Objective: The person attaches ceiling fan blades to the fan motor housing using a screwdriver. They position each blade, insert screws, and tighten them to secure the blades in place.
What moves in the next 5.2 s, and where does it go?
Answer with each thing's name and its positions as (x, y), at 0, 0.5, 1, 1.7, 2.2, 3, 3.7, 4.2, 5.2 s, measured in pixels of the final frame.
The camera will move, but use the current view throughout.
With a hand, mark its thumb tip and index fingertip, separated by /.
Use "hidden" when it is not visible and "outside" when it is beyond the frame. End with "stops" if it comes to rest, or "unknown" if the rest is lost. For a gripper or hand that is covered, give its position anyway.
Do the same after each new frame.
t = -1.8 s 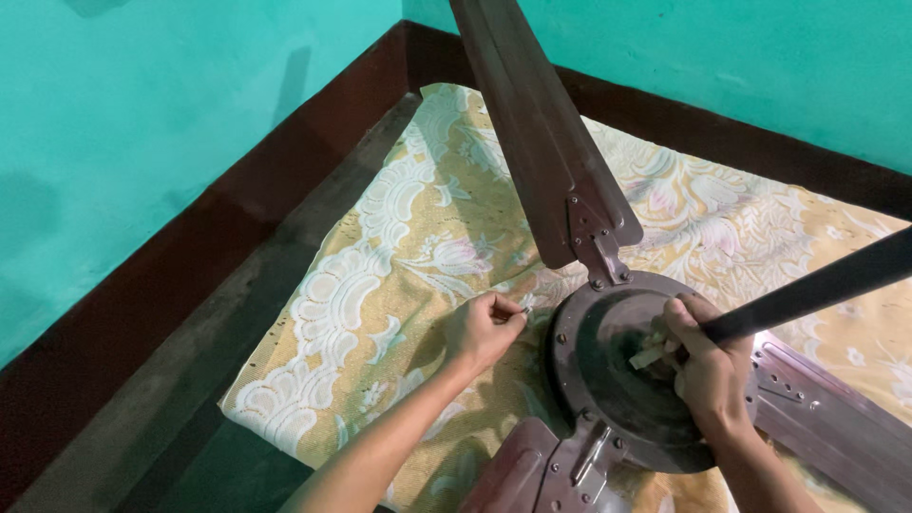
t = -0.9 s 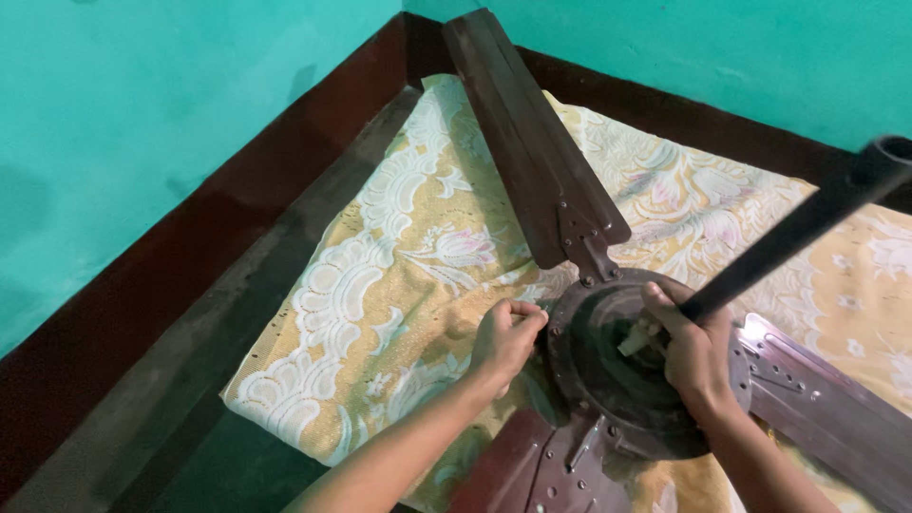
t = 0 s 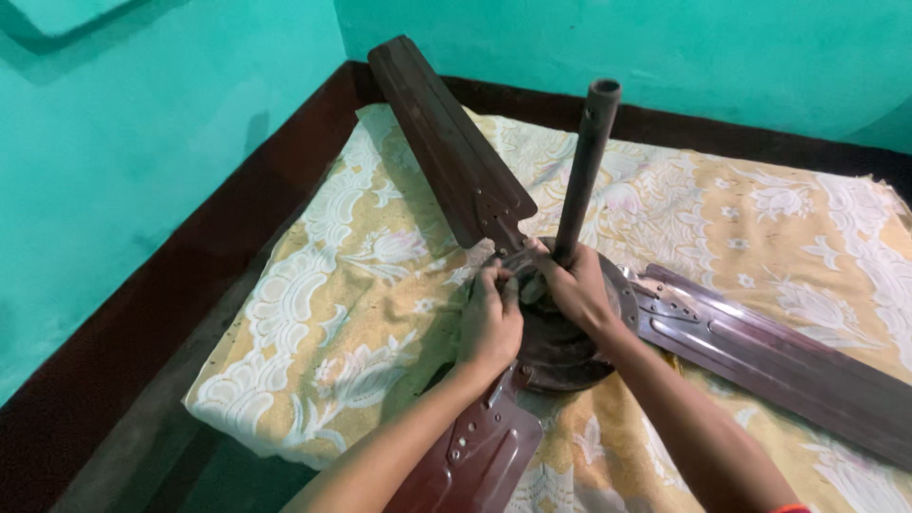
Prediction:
left hand: (512, 278)/(503, 274) (466, 276)/(466, 277) (457, 277)/(458, 280) (465, 268)/(458, 269) (468, 272)/(462, 273) (518, 282)/(509, 278) (615, 299)/(627, 290) (627, 384)/(623, 330) (634, 375)/(633, 341)
right hand: (532, 243)/(531, 254) (538, 244)/(542, 274) (532, 252)/(540, 281) (607, 284)/(599, 267) (602, 277)/(593, 260) (611, 285)/(610, 260) (627, 300)/(616, 279) (659, 312)/(648, 298) (653, 321)/(670, 280)

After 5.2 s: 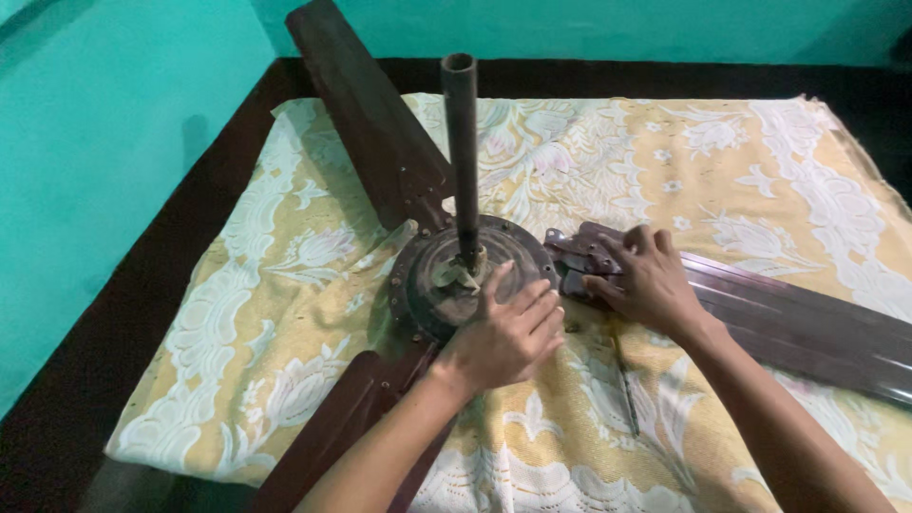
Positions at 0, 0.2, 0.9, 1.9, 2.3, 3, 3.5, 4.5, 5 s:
separate brown fan blade: (755, 316) (760, 319) (759, 325) (760, 319) (770, 321) (777, 322) (770, 319) (780, 287) (767, 292)
left hand: (561, 339)/(558, 305) (534, 283)/(555, 245) (533, 272)/(562, 213) (532, 262)/(548, 209) (539, 268)/(547, 222) (594, 350)/(580, 322) (614, 335)/(604, 325) (595, 314)/(606, 305) (594, 315)/(601, 301)
right hand: (588, 282)/(602, 238) (591, 238)/(600, 232) (609, 220)/(623, 235) (591, 235)/(590, 231) (604, 260)/(614, 224) (634, 369)/(621, 282) (638, 346)/(627, 278) (677, 331)/(634, 273) (673, 332)/(634, 272)

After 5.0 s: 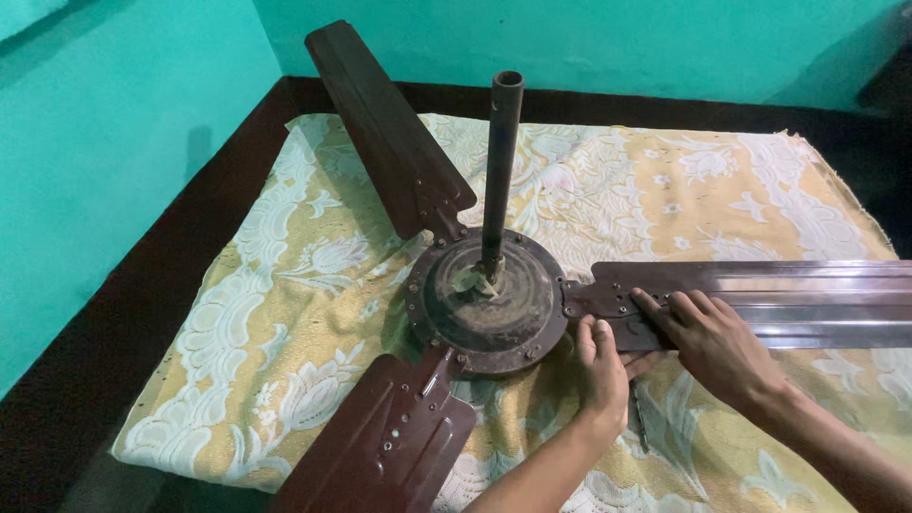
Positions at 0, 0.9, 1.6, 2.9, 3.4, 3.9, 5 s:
separate brown fan blade: (755, 304) (753, 304) (754, 306) (770, 303) (773, 302) (766, 297) (755, 294)
left hand: (599, 324)/(603, 311) (601, 315)/(614, 310) (625, 321)/(624, 309) (615, 319)/(615, 307) (621, 323)/(615, 305) (620, 321)/(614, 302) (614, 307)/(622, 310)

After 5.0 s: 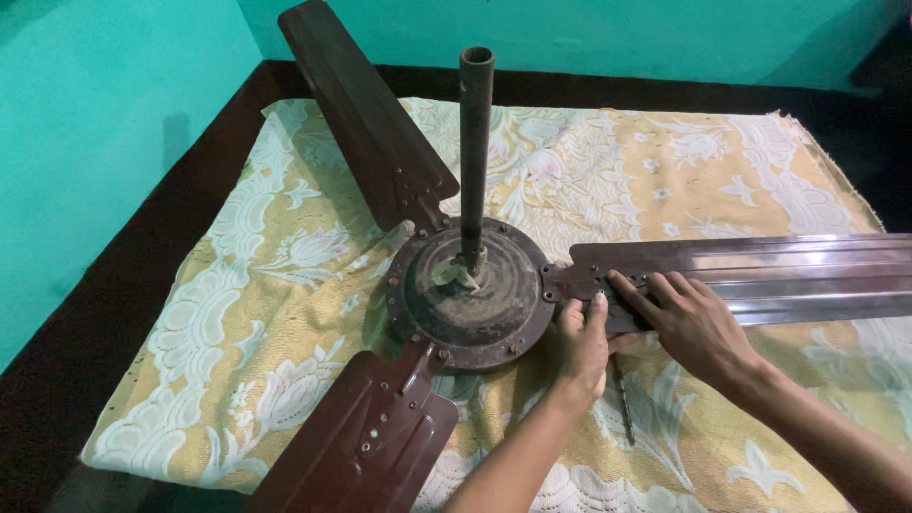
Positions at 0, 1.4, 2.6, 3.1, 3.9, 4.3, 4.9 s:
separate brown fan blade: (741, 281) (750, 287) (753, 280) (754, 281) (769, 279) (778, 281) (780, 275)
yellow-handled screwdriver: (620, 382) (620, 382) (620, 382) (620, 382) (620, 382) (620, 382) (635, 349)
right hand: (660, 317)/(612, 268) (577, 270)/(565, 264) (559, 268)/(543, 262) (551, 263)/(560, 260) (595, 269)/(604, 259) (629, 389)/(618, 363) (639, 376)/(643, 360)

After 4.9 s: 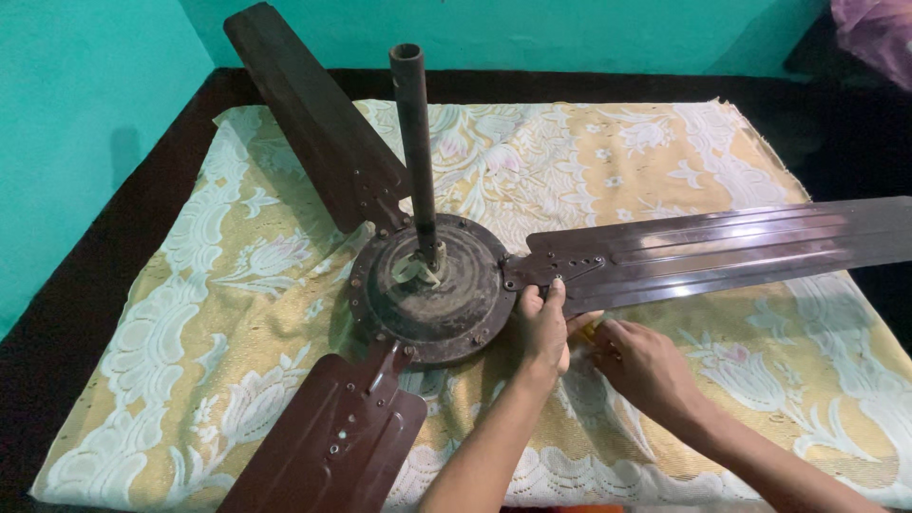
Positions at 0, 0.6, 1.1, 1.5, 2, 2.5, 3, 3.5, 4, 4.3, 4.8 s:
separate brown fan blade: (712, 252) (709, 252) (695, 252) (694, 251) (693, 248) (701, 246) (704, 249) (708, 251) (708, 255) (709, 253) (705, 248)
yellow-handled screwdriver: (589, 332) (623, 202) (575, 188) (562, 189) (529, 187) (537, 176) (522, 169) (519, 169) (530, 173) (521, 176) (508, 179)
right hand: (594, 357)/(597, 342) (633, 231)/(618, 195) (566, 201)/(573, 172) (557, 198)/(562, 171) (516, 205)/(525, 187) (514, 192)/(528, 194) (504, 196)/(503, 191) (497, 199)/(516, 183) (500, 198)/(507, 193) (513, 205)/(506, 188) (504, 197)/(498, 181)

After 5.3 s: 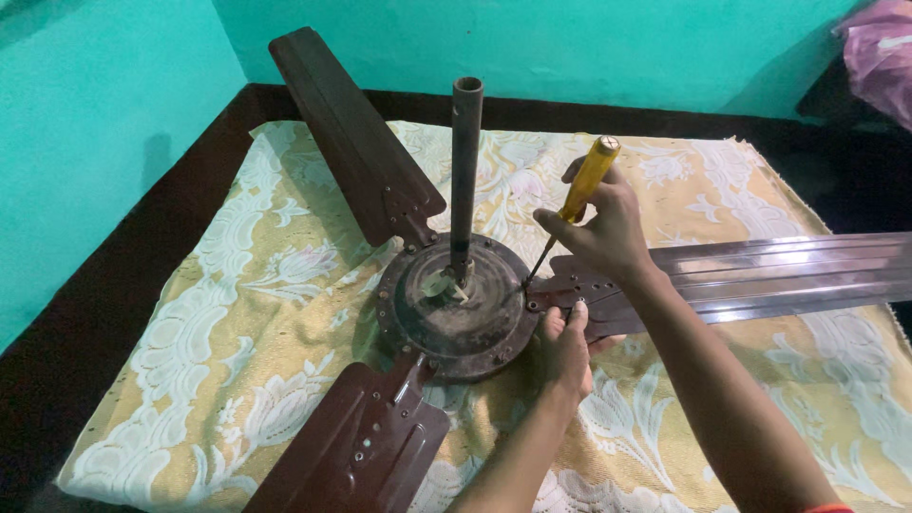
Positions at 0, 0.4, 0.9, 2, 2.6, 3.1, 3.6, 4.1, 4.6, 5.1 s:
separate brown fan blade: (734, 281) (729, 276) (731, 281) (705, 279) (709, 283) (708, 285) (715, 283) (713, 288) (710, 287) (704, 286)
yellow-handled screwdriver: (571, 209) (554, 190) (539, 209) (542, 195) (558, 191) (546, 193) (551, 199) (555, 189) (553, 192) (549, 193)
right hand: (539, 215)/(565, 211) (535, 197)/(532, 172) (527, 232)/(527, 218) (527, 214)/(548, 194) (555, 204)/(545, 196) (528, 208)/(531, 187) (543, 221)/(535, 207) (537, 205)/(542, 176) (549, 215)/(552, 203) (519, 212)/(537, 179)

